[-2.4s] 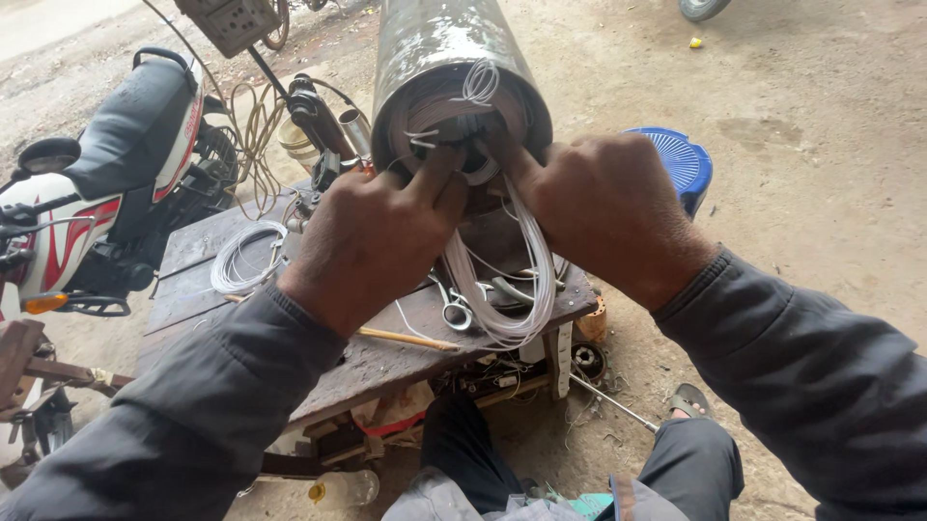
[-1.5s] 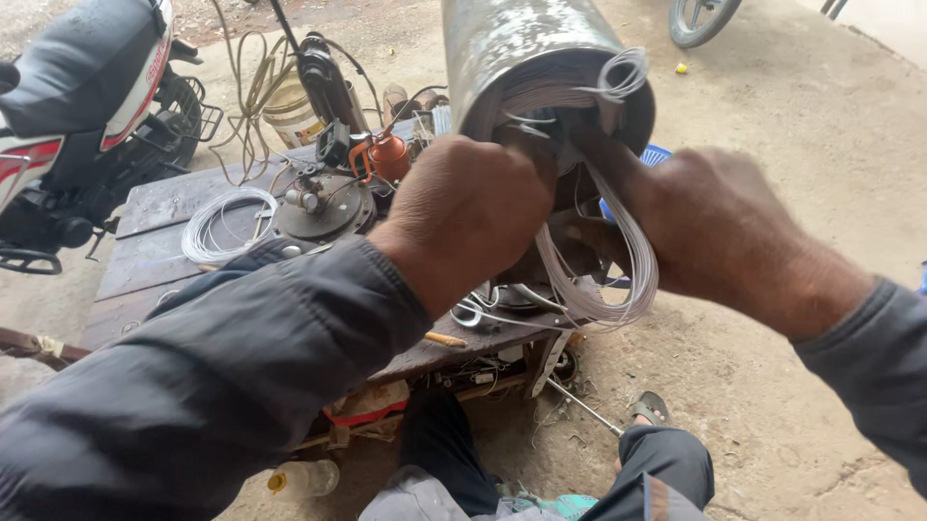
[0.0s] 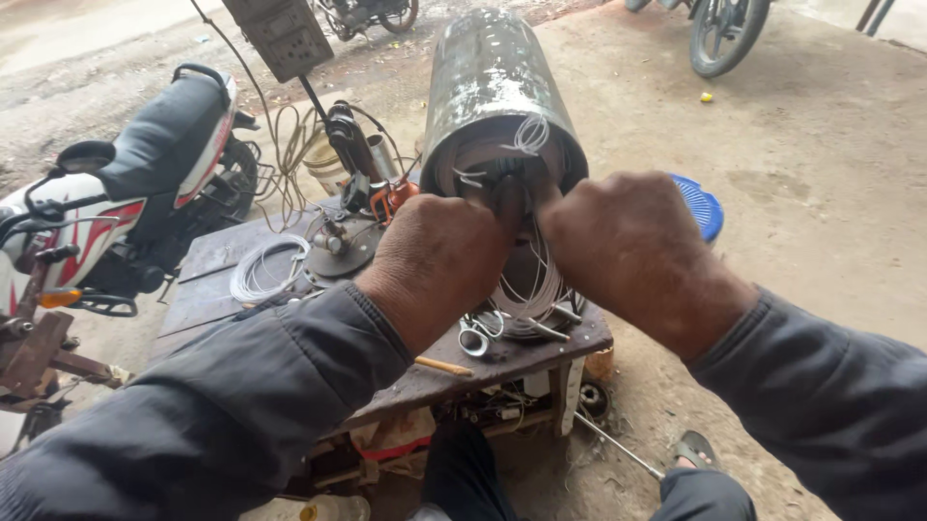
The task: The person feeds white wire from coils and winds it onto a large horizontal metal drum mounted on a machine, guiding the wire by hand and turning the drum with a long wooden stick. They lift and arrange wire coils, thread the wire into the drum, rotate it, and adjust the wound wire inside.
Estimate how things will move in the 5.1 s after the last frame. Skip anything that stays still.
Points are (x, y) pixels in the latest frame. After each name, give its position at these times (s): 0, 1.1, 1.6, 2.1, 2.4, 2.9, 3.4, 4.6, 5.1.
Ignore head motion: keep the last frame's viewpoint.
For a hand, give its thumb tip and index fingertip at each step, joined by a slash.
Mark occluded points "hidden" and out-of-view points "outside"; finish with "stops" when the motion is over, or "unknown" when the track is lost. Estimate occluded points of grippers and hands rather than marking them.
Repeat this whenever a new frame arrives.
large metal drum (motor stator): (497, 104) (494, 120) (494, 120) (501, 115) (492, 117) (492, 115) (516, 125) (486, 121) (486, 122)
looped bundle of white winding wire: (527, 268) (515, 257) (515, 239) (519, 223) (524, 213) (540, 218) (576, 221) (480, 238) (484, 231)
left hand: (486, 246)/(476, 247) (479, 211)/(470, 195) (468, 251)/(465, 241) (483, 221)/(473, 226) (472, 227)/(484, 196) (497, 226)/(495, 214) (523, 219)/(511, 213) (458, 230)/(459, 213) (449, 227)/(477, 188)
right hand: (555, 215)/(574, 223) (564, 213)/(584, 217) (528, 226)/(545, 180) (579, 212)/(603, 219) (571, 247)/(594, 226) (581, 216)/(581, 186) (621, 207)/(665, 230) (498, 239)/(491, 217) (514, 228)/(510, 215)

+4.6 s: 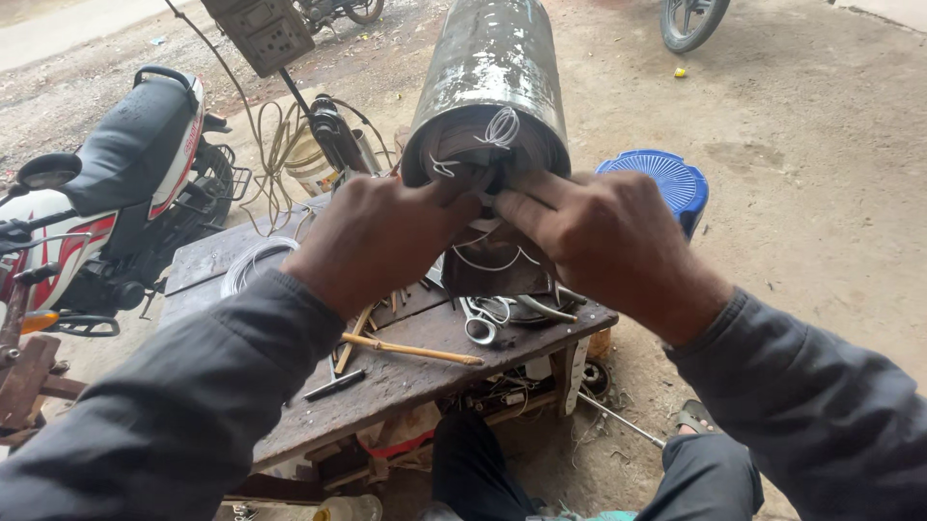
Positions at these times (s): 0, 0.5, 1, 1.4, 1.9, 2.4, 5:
large metal drum (motor stator): (490, 98) (487, 100) (486, 98) (487, 96) (483, 93) (481, 99) (508, 84)
looped bundle of white winding wire: (490, 220) (492, 213) (486, 215) (487, 201) (485, 204) (499, 204) hidden
left hand: (467, 214)/(465, 196) (456, 212)/(481, 170) (462, 222)/(473, 186) (460, 201)/(460, 198) (453, 209)/(468, 194) (462, 220)/(488, 186) (627, 42)/(637, 33)
right hand: (510, 220)/(501, 197) (523, 208)/(518, 195) (509, 229)/(498, 206) (525, 211)/(508, 200) (502, 217)/(504, 196) (522, 225)/(506, 187) (616, 165)/(609, 153)

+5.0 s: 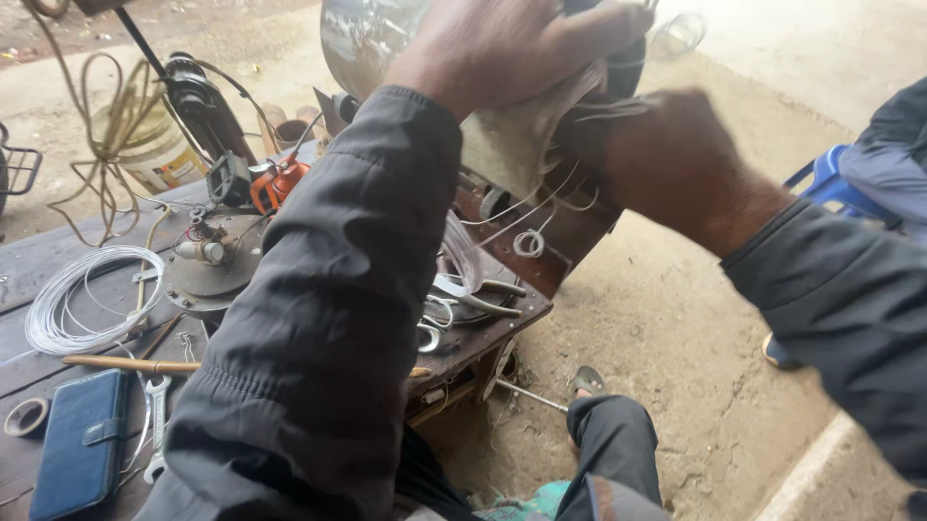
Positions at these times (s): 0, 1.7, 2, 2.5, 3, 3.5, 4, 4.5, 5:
large metal drum (motor stator): (485, 51) (524, 175) (498, 167) (486, 156) (518, 201) (518, 201) (518, 201) (518, 201) (467, 138)
long bamboo stick: (167, 368) (167, 368) (167, 368) (167, 368) (167, 368) (261, 375) (250, 370) (414, 353) (842, 309)
right hand: (583, 151)/(577, 139) (500, 214)/(495, 168) (487, 207)/(470, 156) (490, 143)/(478, 130) (515, 227)/(510, 185) (564, 420)/(552, 400) (525, 424)/(485, 346) unknown

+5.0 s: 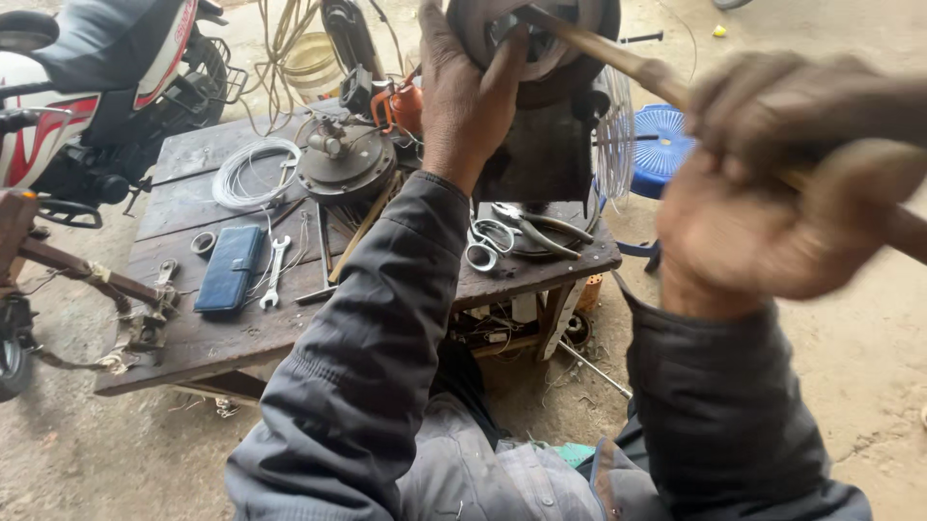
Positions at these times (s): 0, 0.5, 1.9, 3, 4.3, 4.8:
long bamboo stick: (731, 130) (741, 122) (910, 134) (772, 296) outside (813, 165)
left hand: (518, 29)/outside (506, 26)/outside (537, 66)/outside (525, 70)/outside (521, 2)/outside (523, 4)/outside
right hand: (889, 172)/(775, 151) (777, 85)/(668, 83) (848, 101)/(760, 108) (746, 247)/(687, 206) (803, 99)/(753, 76) (630, 19)/(613, 61)

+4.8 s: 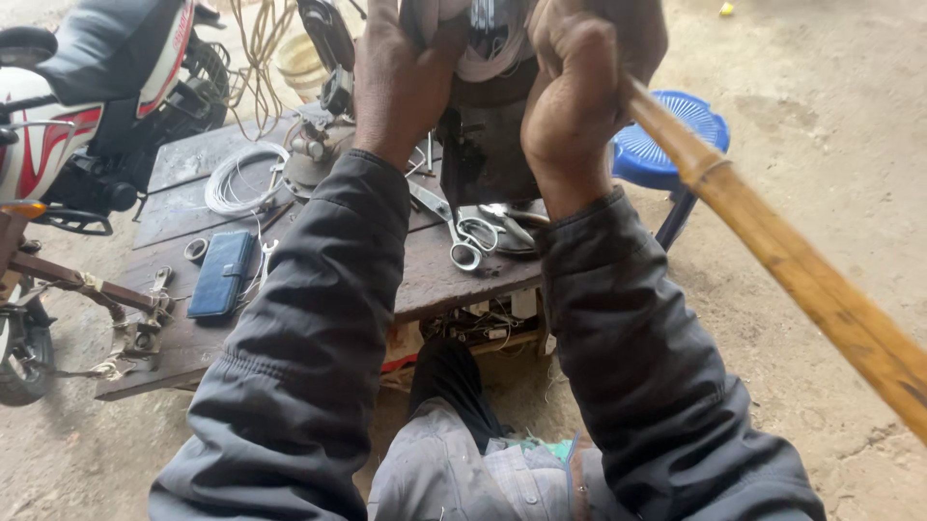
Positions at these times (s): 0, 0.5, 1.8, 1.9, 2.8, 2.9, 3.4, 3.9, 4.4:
long bamboo stick: (710, 174) (735, 144) (759, 204) (740, 171) (732, 199) (729, 197) (721, 106) (701, 104) (708, 175)
right hand: (578, 9)/(567, 54) (635, 39)/(618, 96) (717, 91)/(662, 83) (727, 68)/(666, 90) (703, 112)/(649, 94) (699, 106)/(646, 91) (760, 50)/(659, 47) (762, 56)/(667, 48) (688, 102)/(643, 72)

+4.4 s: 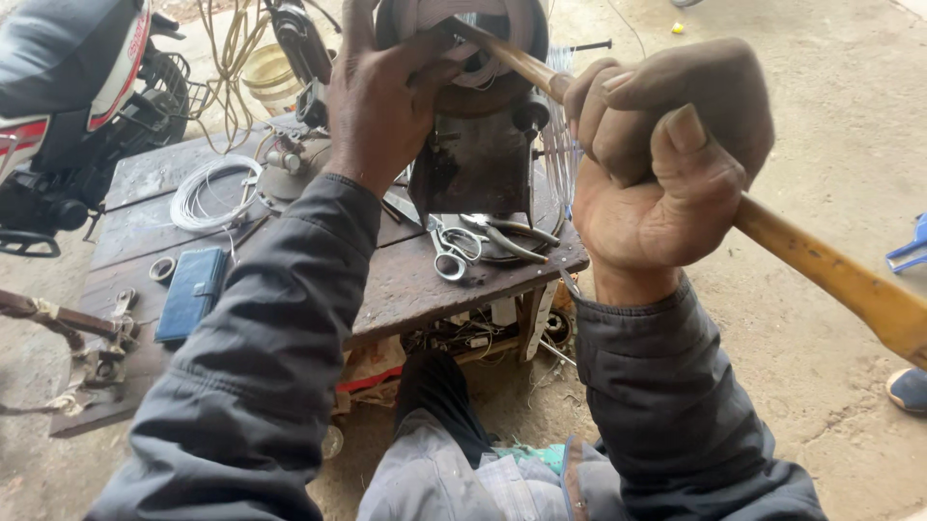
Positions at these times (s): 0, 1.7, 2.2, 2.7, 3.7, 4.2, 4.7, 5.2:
large metal drum (motor stator): (463, 46) hidden hidden (486, 55) (479, 26) (484, 28) (450, 35) (481, 6)
long bamboo stick: (702, 188) hidden (739, 179) (723, 200) (769, 198) (627, 151) (641, 243) (598, 289)

